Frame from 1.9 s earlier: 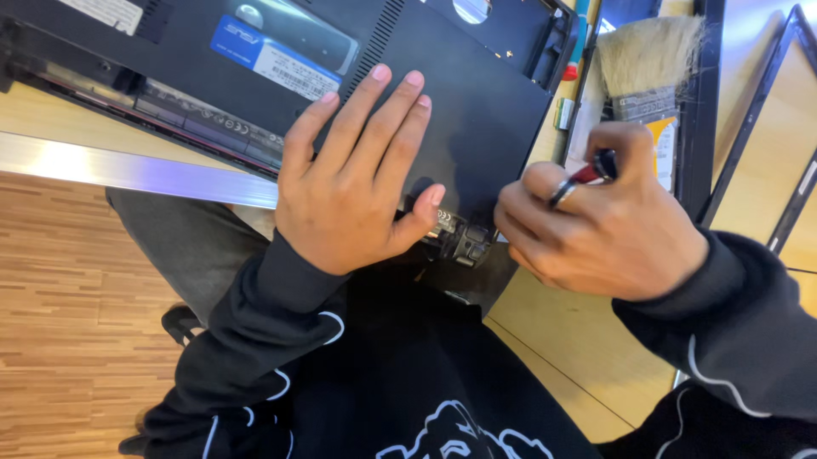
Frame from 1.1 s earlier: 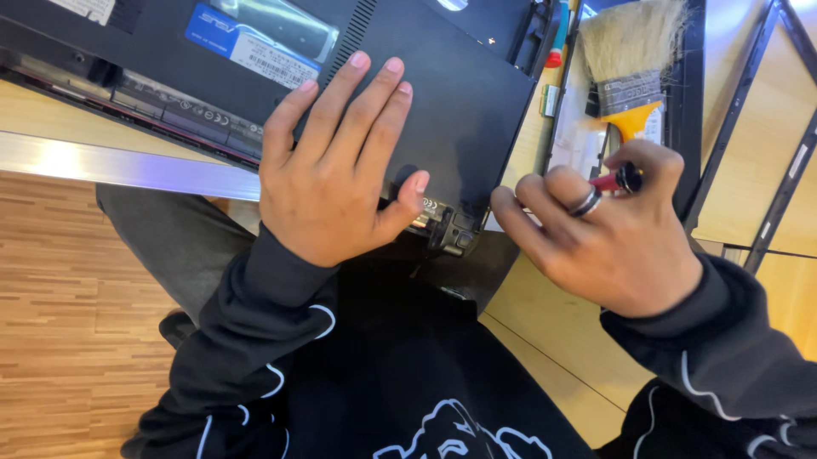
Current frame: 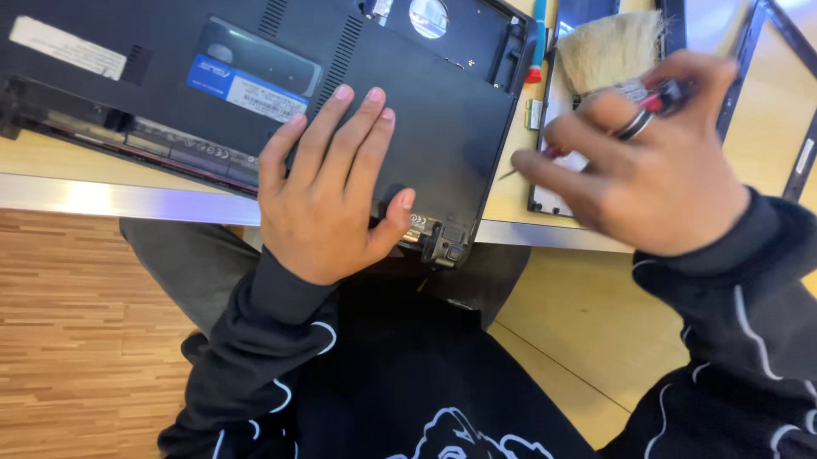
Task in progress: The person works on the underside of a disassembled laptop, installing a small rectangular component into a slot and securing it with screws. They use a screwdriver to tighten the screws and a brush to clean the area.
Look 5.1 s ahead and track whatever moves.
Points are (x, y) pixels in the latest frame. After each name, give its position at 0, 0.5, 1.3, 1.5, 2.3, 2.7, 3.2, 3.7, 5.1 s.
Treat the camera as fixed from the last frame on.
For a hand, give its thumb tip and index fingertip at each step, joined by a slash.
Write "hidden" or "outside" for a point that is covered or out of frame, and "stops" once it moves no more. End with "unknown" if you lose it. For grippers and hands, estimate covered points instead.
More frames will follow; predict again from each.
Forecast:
black ASUS laptop base: (274, 61) (277, 48) (273, 44) (276, 41) (296, 75) (305, 75) (317, 70) (317, 59) (309, 52)
red screwdriver with black cap: (594, 130) (580, 122) (629, 24) (749, 1) (484, 232) (511, 222) (518, 223) (658, 163) (656, 86)
left hand: (411, 189)/(389, 114) (414, 187)/(393, 112) (399, 182)/(399, 116) (399, 186)/(399, 128) (119, 137)/outside (157, 173)/outside (179, 175)/outside (188, 155)/outside (173, 162)/outside
right hand: (540, 126)/(536, 159) (540, 151)/(519, 161) (625, 61)/(568, 64) outside/(664, 36) (430, 285)/(480, 227) (466, 253)/(505, 201) (478, 243)/(514, 198) (666, 202)/(695, 140) (544, 75)/(555, 51)

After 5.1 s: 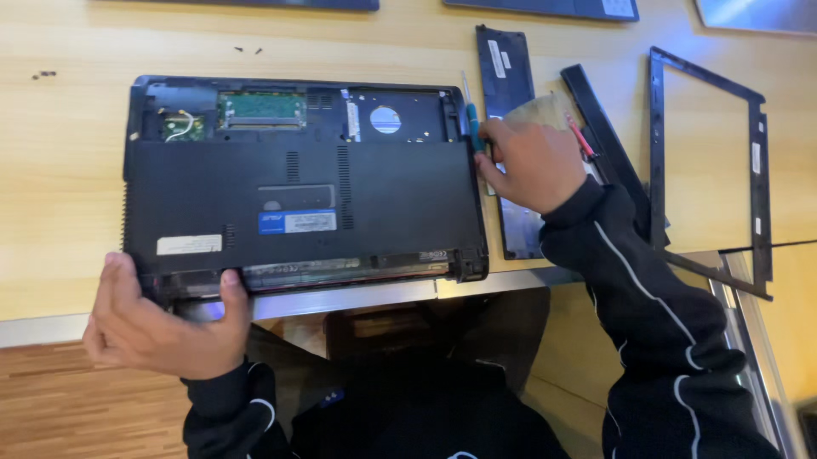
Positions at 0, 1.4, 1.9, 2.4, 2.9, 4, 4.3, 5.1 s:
black ASUS laptop base: (304, 189) (311, 191) (312, 191) (306, 192) (293, 194) stops
small wireless card with white label: (490, 189) (490, 189) (490, 189) (490, 189) (489, 183) (480, 202) (445, 241) (474, 225)
left hand: (227, 276)/(126, 258) (247, 276)/(144, 255) (238, 275)/(142, 261) (232, 279)/(137, 261) (219, 277)/(125, 262) (209, 286)/(114, 269) (206, 283)/(115, 267) (213, 278)/(112, 266)
right hand: (483, 155)/(486, 138) (600, 224)/(608, 201) (576, 207)/(592, 184) (483, 199)/(484, 165) (480, 189)/(494, 173) (484, 227)/(469, 184) (443, 269)/(439, 220) (471, 251)/(466, 207)

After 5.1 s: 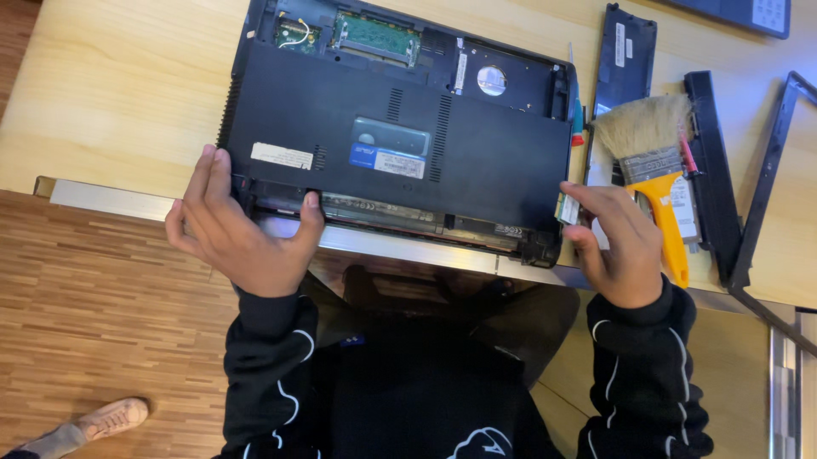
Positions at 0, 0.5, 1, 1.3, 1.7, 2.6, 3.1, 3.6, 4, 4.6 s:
black ASUS laptop base: (400, 130) (403, 130) (403, 132) (402, 131) (404, 132) (398, 123) (396, 134) (351, 185) (358, 162) (348, 200)
small wireless card with white label: (567, 209) (573, 203) (555, 150) (541, 142) (531, 156) (582, 196) (607, 263) (559, 253) (491, 261) (446, 332)
left hand: (309, 192)/(222, 155) (308, 193)/(226, 164) (310, 196)/(227, 165) (316, 197)/(225, 163) (312, 195)/(228, 164) (305, 197)/(215, 157) (310, 196)/(236, 130) (207, 191)/(169, 78) (223, 108)/(148, 83) (301, 366)/(275, 291)
right hand: (565, 232)/(566, 188) (571, 225)/(574, 186) (560, 164)/(558, 128) (544, 153)/(546, 117) (530, 172)/(536, 131) (588, 206)/(573, 168) (606, 271)/(622, 241) (549, 265)/(569, 238) (479, 277)/(487, 244) (442, 360)/(441, 306)

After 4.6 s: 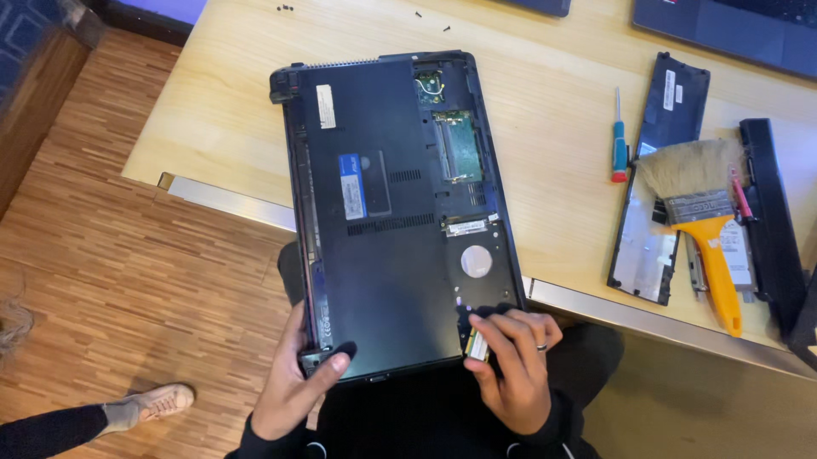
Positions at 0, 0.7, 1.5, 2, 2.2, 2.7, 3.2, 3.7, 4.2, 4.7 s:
black ASUS laptop base: (398, 214) (345, 193) (385, 176) (409, 168) (403, 158) stops
small wireless card with white label: (477, 346) (494, 216) (582, 238) (585, 248) (581, 246) (586, 254) (588, 252) (585, 246) (557, 212) (548, 203)
left hand: (344, 353)/(328, 288) (180, 257)/(193, 247) (289, 158)/(253, 157) (341, 167)/(318, 115) (420, 217)/(413, 177) (542, 211)/(551, 210) (552, 207)/(554, 202) (582, 201)/(581, 193) (576, 176)/(571, 179) (572, 174)/(564, 178)
right hand: (470, 367)/(474, 318) (478, 227)/(490, 187) (565, 245)/(592, 220) (562, 255)/(595, 230) (567, 253)/(598, 226) (575, 262)/(606, 240) (574, 259)/(595, 246) (568, 254)/(595, 243) (534, 223)/(566, 211) (558, 209)/(557, 205)

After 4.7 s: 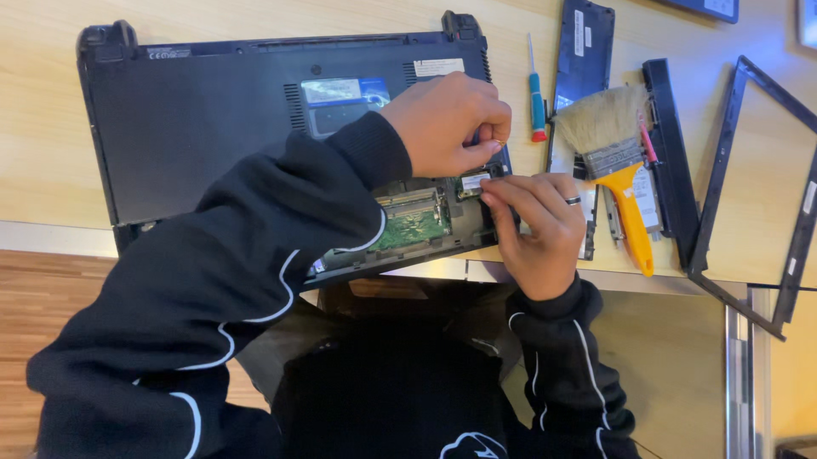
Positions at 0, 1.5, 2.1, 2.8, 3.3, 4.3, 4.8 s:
left hand: (495, 141)/(488, 148) (493, 146)/(490, 149) (492, 164)/(491, 152) (471, 179)/(497, 138) (464, 177)/(494, 127) (466, 195)/(451, 198) (465, 216)/(463, 197)
right hand: (487, 188)/(485, 184) (488, 199)/(478, 188) (499, 202)/(486, 190) (496, 214)/(498, 185) (470, 216)/(502, 190) (497, 222)/(498, 186) (495, 225)/(499, 182)

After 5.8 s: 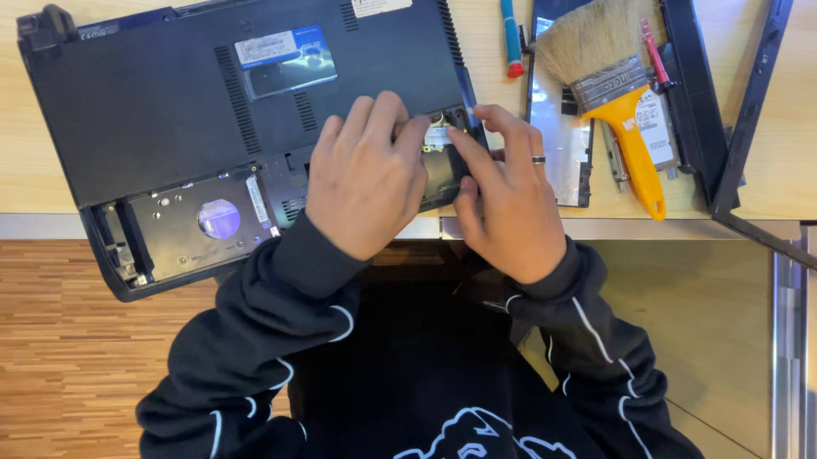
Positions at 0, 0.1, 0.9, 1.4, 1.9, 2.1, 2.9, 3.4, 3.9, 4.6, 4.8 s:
small wireless card with white label: (437, 136) (445, 138) (417, 148) (410, 149) (409, 150) (407, 149) stops
left hand: (405, 149)/(417, 122) (410, 151)/(419, 145) (403, 157)/(384, 155) (402, 189)/(401, 151) (403, 186)/(393, 163) (412, 192)/(395, 159) (413, 197)/(395, 152) (415, 200)/(394, 153) (413, 201)/(395, 159) (397, 180)/(393, 155) (404, 167)/(394, 156)
right hand: (480, 180)/(452, 132) (472, 189)/(453, 131) (454, 192)/(426, 135) (453, 195)/(425, 147) (442, 194)/(428, 150) (440, 192)/(424, 152) (440, 187)/(424, 152) (444, 187)/(421, 149) (447, 186)/(411, 149) (451, 191)/(413, 142) (454, 180)/(418, 139)

